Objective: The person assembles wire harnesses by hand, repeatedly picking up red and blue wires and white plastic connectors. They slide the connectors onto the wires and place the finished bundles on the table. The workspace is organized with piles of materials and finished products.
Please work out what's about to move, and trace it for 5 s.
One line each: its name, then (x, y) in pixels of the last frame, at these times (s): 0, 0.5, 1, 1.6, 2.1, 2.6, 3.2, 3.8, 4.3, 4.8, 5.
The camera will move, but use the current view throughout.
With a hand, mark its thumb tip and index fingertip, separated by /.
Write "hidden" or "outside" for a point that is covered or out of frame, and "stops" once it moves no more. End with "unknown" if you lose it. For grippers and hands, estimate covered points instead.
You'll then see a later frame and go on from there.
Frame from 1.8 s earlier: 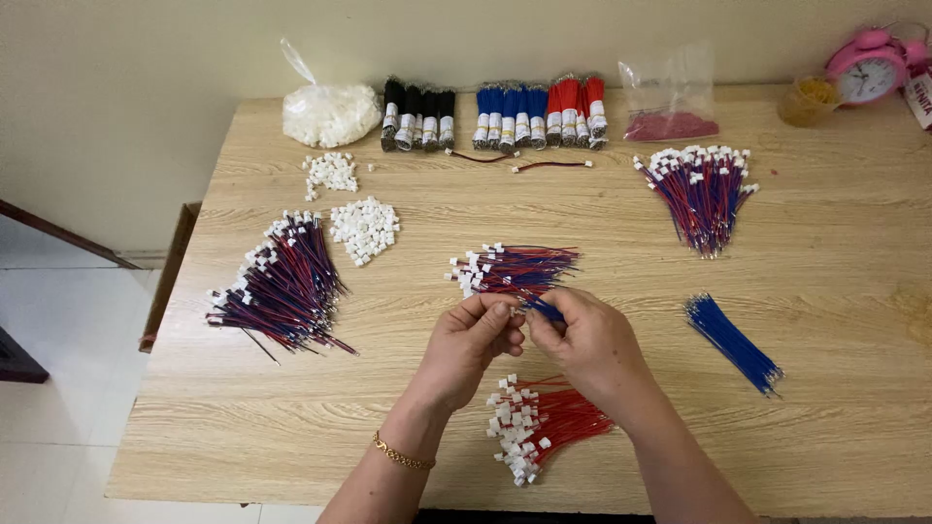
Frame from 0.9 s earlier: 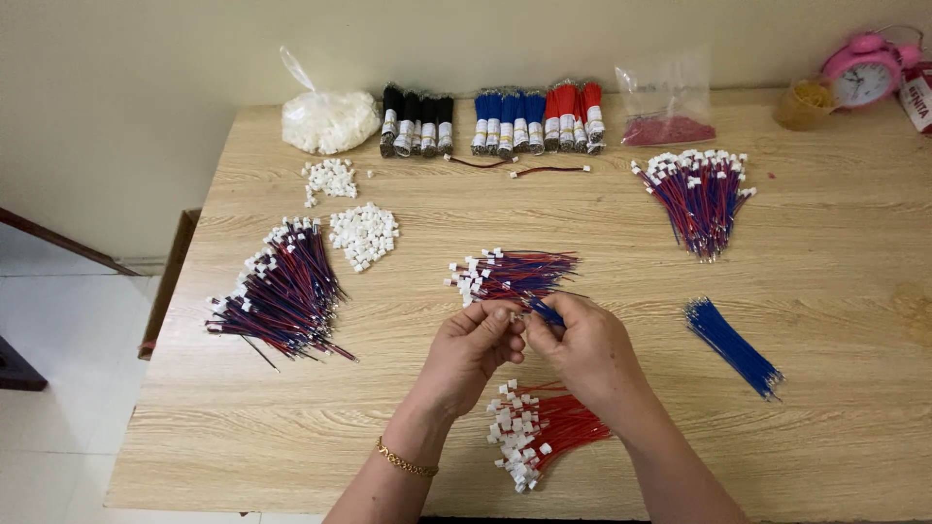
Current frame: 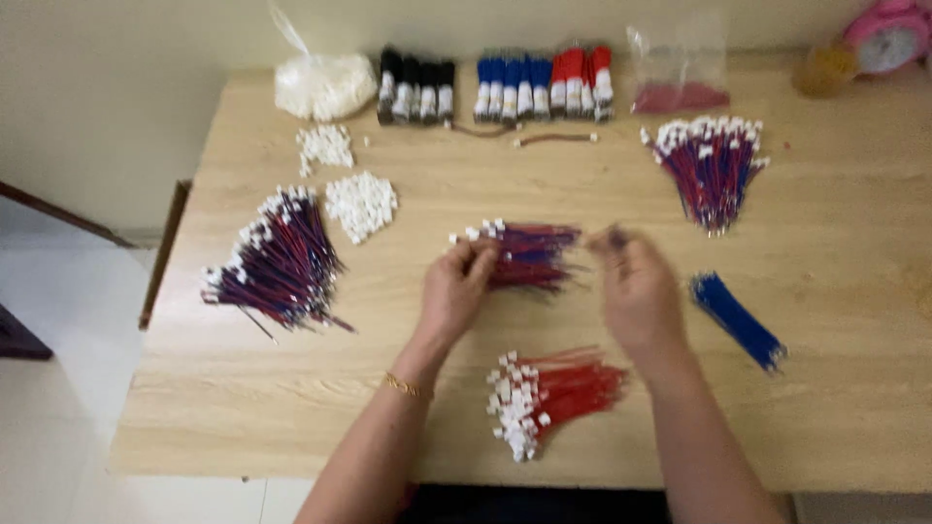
small bunch of blue wires: (617, 240) (570, 270) (556, 286) (541, 295) (553, 290) (560, 293) (563, 293) (552, 289) (542, 272) (529, 268) (526, 262)
red wire with white connector: hidden (534, 357) (535, 353) (525, 305) (523, 309) (520, 315) (520, 349) (499, 293) (515, 280) (498, 267) (495, 265)
left hand: (494, 252)/(494, 251) (515, 357)/(511, 348) (511, 354)/(511, 346) (524, 305)/(523, 296) (519, 306)/(522, 303) (515, 327)/(518, 319) (505, 355)/(501, 342) (509, 301)/(505, 285) (508, 284)/(510, 276) (498, 274)/(499, 258) (492, 270)/(495, 256)
right hand: (608, 231)/(599, 244) (568, 283)/(565, 282) (552, 292)/(546, 296) (542, 306)/(536, 303) (537, 295)/(533, 299) (542, 299)/(537, 296) (543, 295)/(538, 295) (531, 294)/(532, 291) (529, 276)/(537, 265) (516, 273)/(518, 266) (512, 268)/(516, 266)

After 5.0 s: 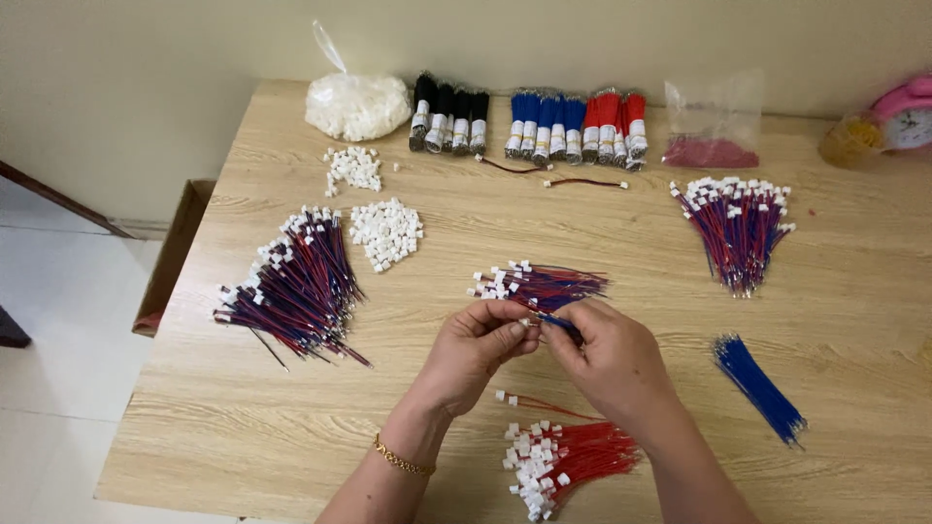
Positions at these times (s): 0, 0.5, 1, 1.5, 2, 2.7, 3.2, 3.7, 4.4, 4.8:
small bunch of blue wires: (564, 326) (547, 311) (658, 295) (596, 344) (588, 358) (580, 344) (572, 344) (659, 303) (646, 303) (709, 309)
red wire with white connector: hidden hidden hidden (516, 354) (545, 349) (538, 337) (546, 334) (550, 319) hidden hidden
left hand: (523, 327)/(526, 312) (522, 318)/(522, 303) (507, 389)/(516, 363) (513, 367)/(522, 345) (542, 347)/(546, 342) (528, 326)/(539, 331) (538, 330)/(547, 333) (531, 333)/(499, 283) (551, 363)/(562, 339) (570, 320)/(572, 317)
right hand: (549, 331)/(551, 328) (528, 314)/(534, 314) (645, 302)/(629, 301) (569, 343)/(563, 332) (564, 361)/(559, 349) (555, 349)/(561, 348) (554, 347)/(562, 348) (647, 305)/(625, 299) (636, 306)/(614, 308) (697, 308)/(669, 303)

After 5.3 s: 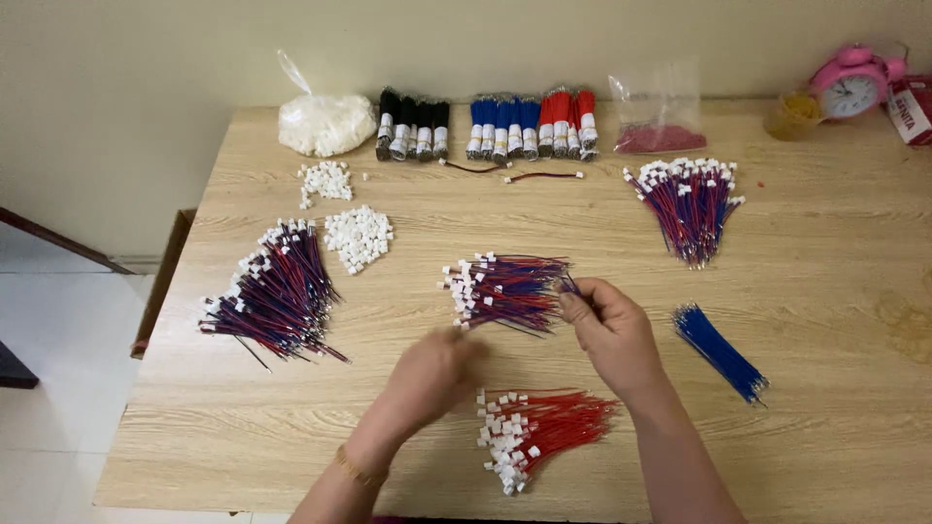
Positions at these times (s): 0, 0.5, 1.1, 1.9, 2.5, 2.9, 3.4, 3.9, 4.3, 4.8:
small bunch of blue wires: (571, 288) (557, 290) (553, 309) (555, 304) (552, 304) (541, 305) (633, 260) (558, 298) (553, 305) (548, 315)
red wire with white connector: (524, 390) (521, 394) (507, 306) (507, 304) (508, 304) (516, 302) hidden hidden hidden hidden
red wire with white connector: hidden hidden hidden hidden hidden hidden hidden (548, 392) (524, 366) (515, 358)
left hand: (472, 384)/(485, 361) (480, 399)/(481, 396) (499, 313)/(506, 294) (502, 304)/(514, 288) (501, 306)/(511, 292) (508, 308)/(516, 294) (510, 364)/(527, 338) (516, 402)/(517, 399) (520, 378)/(515, 373) (505, 360)/(497, 376)
right hand: (566, 300)/(561, 299) (548, 299)/(533, 302) (529, 308)/(524, 305) (522, 314)/(526, 311) (527, 309)/(531, 312) (522, 303)/(529, 309) (624, 268)/(609, 264) (552, 310)/(547, 291) (542, 314)/(541, 317) (536, 319)/(535, 317)

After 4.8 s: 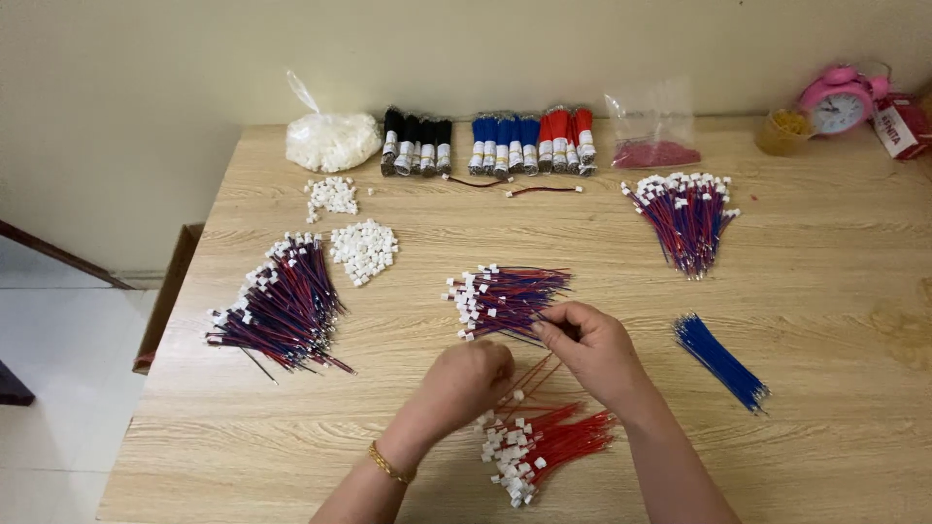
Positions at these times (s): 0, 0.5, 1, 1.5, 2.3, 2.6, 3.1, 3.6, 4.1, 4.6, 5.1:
small bunch of blue wires: (550, 323) (546, 326) (554, 320) (553, 322) (547, 322) (539, 322) (599, 275) (599, 299) (606, 314) (534, 276) (534, 313)
red wire with white connector: (518, 367) (520, 329) (521, 327) (506, 315) (510, 320) (513, 315) (546, 315) (575, 315) (584, 317) hidden hidden
red wire with white connector: hidden hidden hidden hidden hidden hidden (515, 362) (512, 360) (498, 336) (485, 314) (507, 318)
left hand: (509, 368)/(501, 384) (522, 331)/(521, 323) (516, 322)/(518, 318) (498, 310)/(512, 306) (501, 310)/(514, 314) (505, 313)/(516, 316) (494, 313)/(477, 274) (486, 358)/(482, 350) (484, 346)/(485, 337) (473, 331)/(479, 316) (505, 309)/(507, 304)
right hand: (539, 328)/(538, 325) (535, 328)/(528, 323) (529, 323)/(525, 323) (527, 324)/(528, 323) (527, 323)/(534, 321) (521, 323)/(530, 324) (587, 281)/(576, 278) (579, 304)/(585, 302) (603, 325)/(614, 329) (529, 283)/(529, 281) (524, 314)/(515, 313)

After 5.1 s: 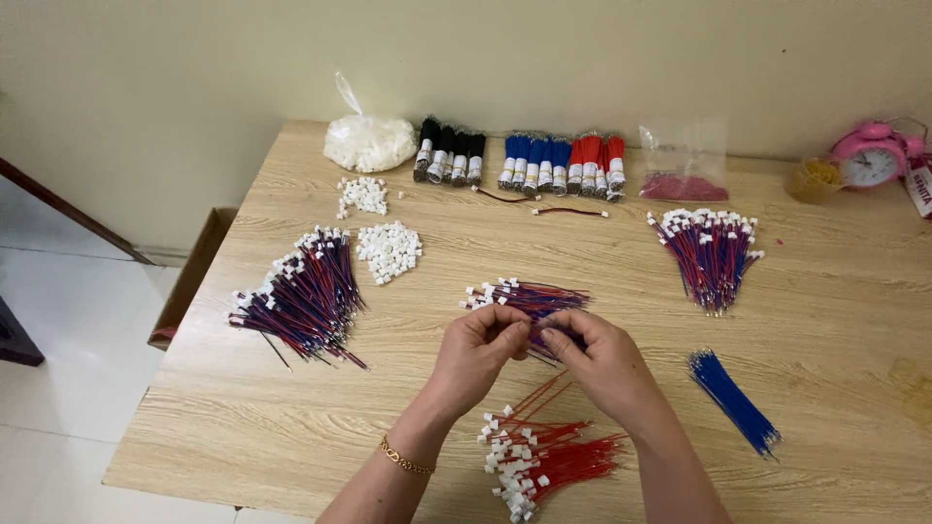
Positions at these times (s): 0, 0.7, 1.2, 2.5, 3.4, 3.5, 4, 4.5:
red wire with white connector: hidden hidden hidden (535, 392) (528, 339) (528, 340) (522, 327) (529, 328)
left hand: (526, 324)/(528, 320) (521, 323)/(531, 310) (523, 324)/(531, 310) (501, 398)/(504, 400) (525, 339)/(524, 329) (527, 336)/(525, 329) (514, 326)/(525, 316) (520, 329)/(529, 318)
right hand: (546, 332)/(537, 330) (552, 339)/(554, 341) (549, 333)/(552, 340) (558, 334)/(548, 326) (542, 339)/(534, 335) (535, 344)/(530, 335) (539, 335)/(538, 334) (540, 330)/(541, 337)

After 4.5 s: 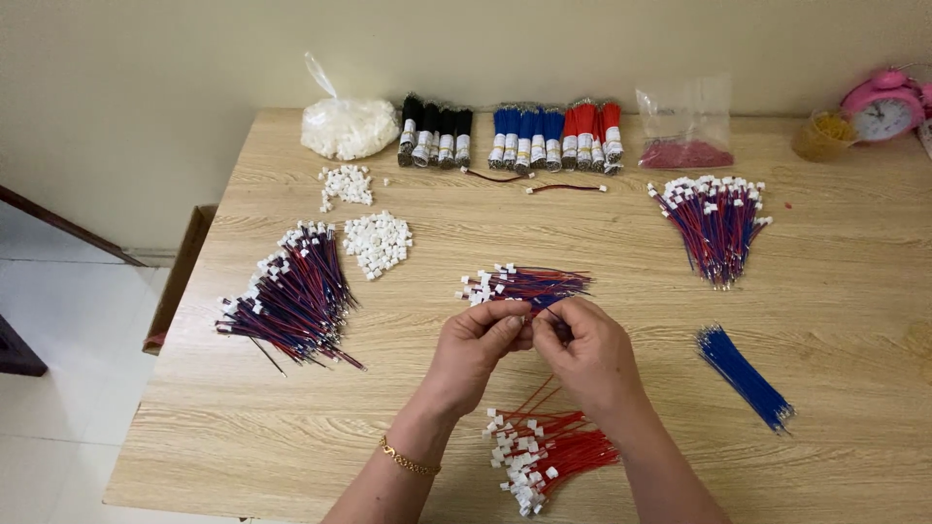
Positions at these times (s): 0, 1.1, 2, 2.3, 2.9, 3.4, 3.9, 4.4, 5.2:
red wire with white connector: hidden (513, 396) (520, 333) (518, 329) (524, 331) (529, 307) (555, 242) stops
small bunch of blue wires: hidden hidden hidden hidden hidden hidden hidden (723, 349) (758, 317)
left hand: (517, 320)/(526, 307) (493, 396)/(499, 383) (512, 326)/(518, 314) (507, 322)/(512, 310) (513, 326)/(520, 316) (507, 302)/(511, 289) (522, 381)/(527, 356) (522, 333)/(528, 316) (501, 393)/(503, 387)
right hand: (537, 322)/(539, 329) (548, 341)/(542, 322) (546, 339)/(545, 336) (543, 337)/(543, 333) (538, 337)/(543, 337) (552, 320)/(548, 307) (540, 406)/(553, 398) (700, 360)/(735, 337) (769, 335)/(763, 332)

